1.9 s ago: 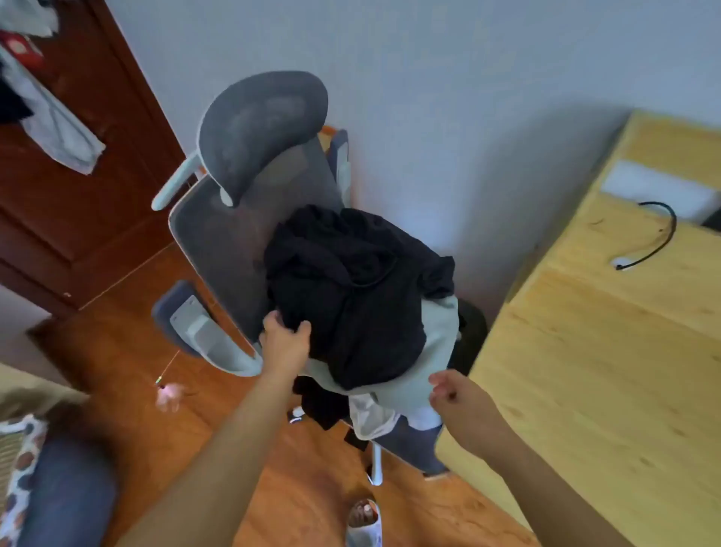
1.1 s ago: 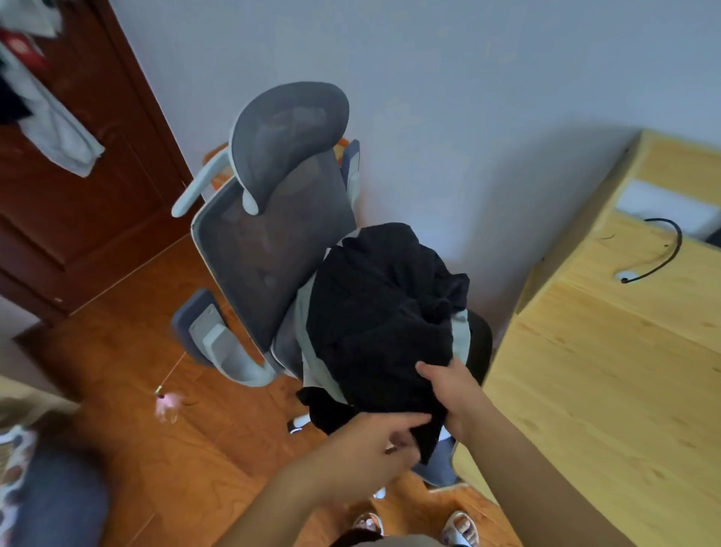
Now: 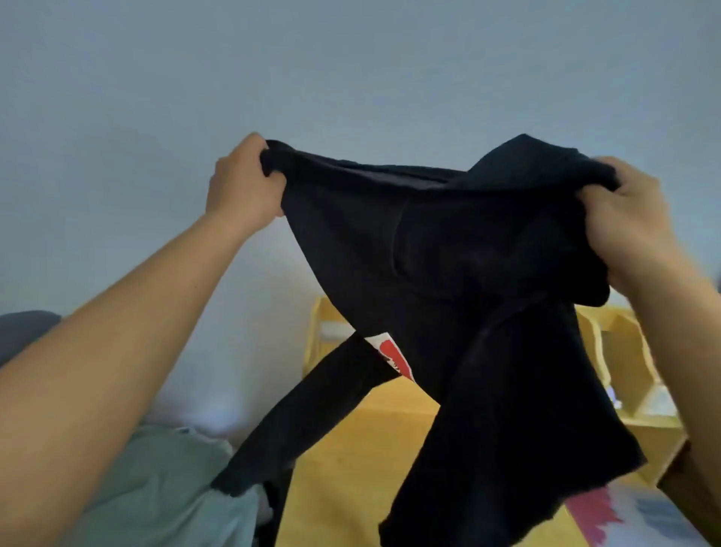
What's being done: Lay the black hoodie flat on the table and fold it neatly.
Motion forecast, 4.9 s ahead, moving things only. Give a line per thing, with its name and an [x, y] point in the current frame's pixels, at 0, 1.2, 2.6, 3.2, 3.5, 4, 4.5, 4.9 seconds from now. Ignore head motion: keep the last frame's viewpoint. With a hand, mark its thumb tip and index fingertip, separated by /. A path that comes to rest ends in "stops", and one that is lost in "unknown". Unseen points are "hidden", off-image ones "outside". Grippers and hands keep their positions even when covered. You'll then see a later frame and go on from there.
black hoodie: [473, 316] outside [570, 317] [505, 532] outside outside outside [527, 390]
left hand: [270, 175]/[275, 168] outside [374, 167]/[365, 138] outside outside outside outside [350, 263]/[357, 251]
right hand: [586, 194]/[560, 167] outside/[503, 508] outside [623, 537]/[598, 505] outside outside outside [666, 267]/[651, 267]

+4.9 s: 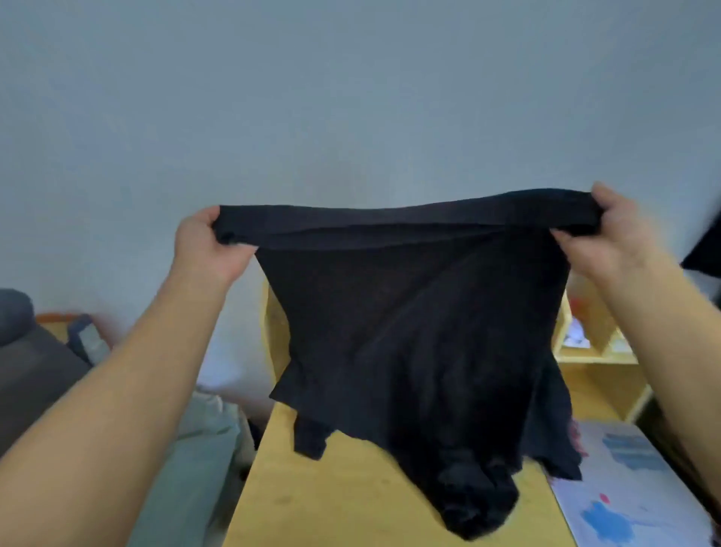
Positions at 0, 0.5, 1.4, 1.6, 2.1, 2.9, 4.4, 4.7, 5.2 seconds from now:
black hoodie: [422, 333] [376, 215] [368, 441] [371, 461] [369, 488] [366, 477] [394, 460] [389, 463] [406, 462]
left hand: [236, 217]/[244, 203] [194, 23]/[209, 21] [251, 505]/[262, 501] outside outside outside/[337, 524] outside outside outside/[469, 521]
right hand: [580, 189]/[567, 190] outside [495, 483]/[484, 481] [495, 523]/[490, 530] outside [514, 470]/[514, 468] [564, 417]/[565, 394] [585, 424]/[583, 415] [637, 430]/[636, 427]

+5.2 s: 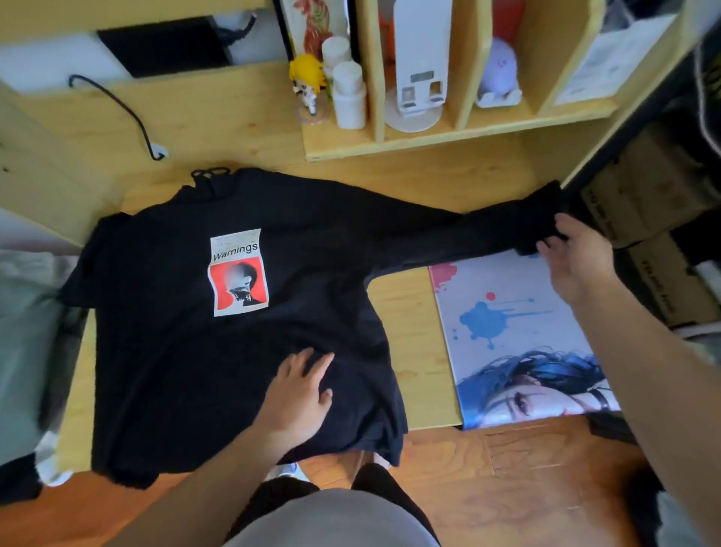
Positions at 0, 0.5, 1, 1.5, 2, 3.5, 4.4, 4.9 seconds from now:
black hoodie: [242, 321] [239, 319] [244, 313] [243, 318] [283, 321] [247, 319] [256, 330] [148, 338]
left hand: [329, 393]/[331, 357] [318, 391]/[328, 367] [327, 357]/[338, 325] [320, 363]/[328, 322] [213, 366]/[219, 332] [1, 271]/outside outside outside
right hand: [551, 226]/[553, 219] [577, 250]/[576, 236] [609, 216]/[620, 201] [469, 256]/[473, 239] [400, 281]/[398, 247] [208, 305]/[226, 276] [169, 347]/[163, 315] [119, 325]/[110, 304]

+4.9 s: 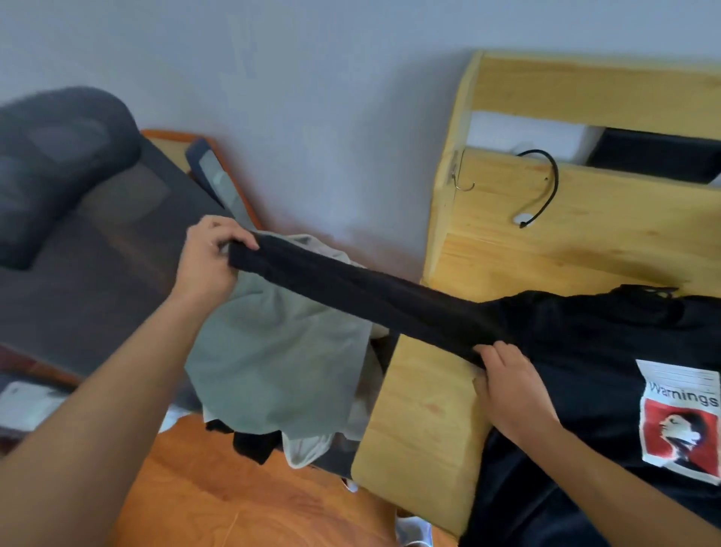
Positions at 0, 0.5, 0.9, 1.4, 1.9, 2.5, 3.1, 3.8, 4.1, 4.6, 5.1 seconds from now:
black hoodie: [642, 457] [632, 460] [573, 416] [604, 454] [630, 449] [595, 438] [602, 462] [709, 478] [609, 471] [608, 472] [714, 493]
left hand: [231, 262]/[256, 249] [279, 332]/[265, 304] [227, 293]/[219, 285] [499, 387]/[494, 351] [479, 411]/[490, 362] [503, 402]/[502, 348] [495, 386]/[503, 370] [517, 366]/[530, 354] [536, 411]/[546, 410] [591, 484]/[566, 494] [623, 271]/[632, 300]
right hand: [479, 378]/[475, 353] [501, 383]/[499, 349] [472, 344]/[480, 320] [607, 407]/[621, 372] [648, 286]/[648, 279] [638, 299]/[632, 295] [710, 434]/[708, 421] outside outside [719, 502]/[720, 506] outside

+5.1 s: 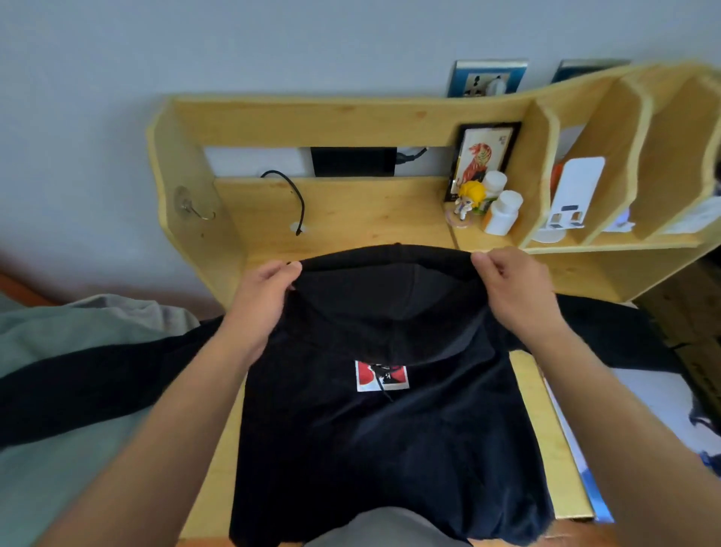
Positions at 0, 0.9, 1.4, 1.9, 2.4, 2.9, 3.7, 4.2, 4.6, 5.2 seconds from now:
black hoodie: [385, 406] [382, 416] [383, 417] [384, 417] [383, 416] [380, 419] [382, 398] [379, 381] stops
left hand: [301, 264]/[311, 285] [285, 436]/[289, 452] [304, 378]/[296, 376] [294, 379]/[296, 374] [336, 439]/[338, 412] [316, 446]/[325, 409] [310, 307]/[311, 311] [310, 326]/[294, 329] [306, 334]/[308, 331] [343, 353]/[336, 365]
right hand: [475, 254]/[486, 287] [477, 445]/[470, 444] [444, 372]/[454, 372] [464, 375]/[462, 370] [391, 429]/[407, 415] [412, 485]/[419, 492] [427, 303]/[438, 301] [433, 324]/[446, 312] [448, 317]/[446, 320] [429, 334]/[440, 343]

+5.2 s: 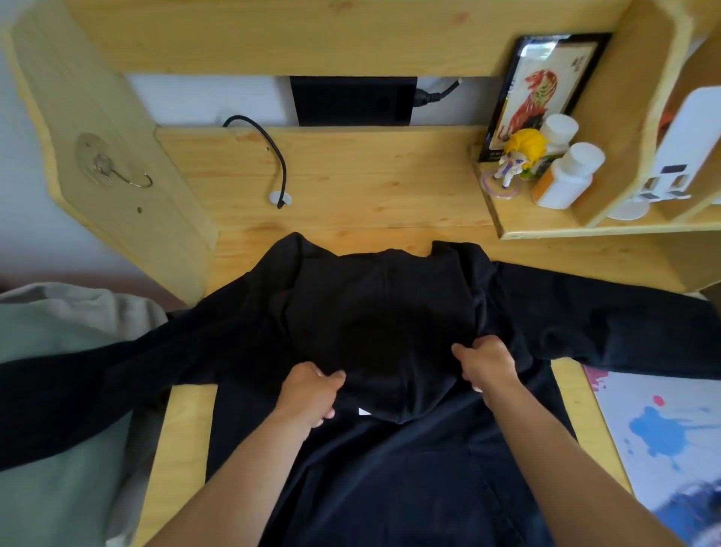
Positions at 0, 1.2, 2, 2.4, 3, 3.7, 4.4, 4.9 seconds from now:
black hoodie: [389, 406] [390, 401] [390, 407] [385, 406] [386, 409] [389, 408] [371, 404] [378, 411]
left hand: [341, 366]/[331, 381] [264, 314]/[278, 304] [269, 314]/[255, 303] [251, 279]/[275, 274] [286, 281]/[283, 303] [348, 423]/[367, 433] [251, 342]/[235, 312] [280, 478]/[270, 438]
right hand: [452, 339]/[465, 349] [496, 309]/[475, 302] [426, 403]/[419, 403] [424, 427]/[431, 432] [398, 415]/[402, 420] [486, 296]/[479, 280] [385, 334]/[397, 298] [504, 436]/[508, 418]

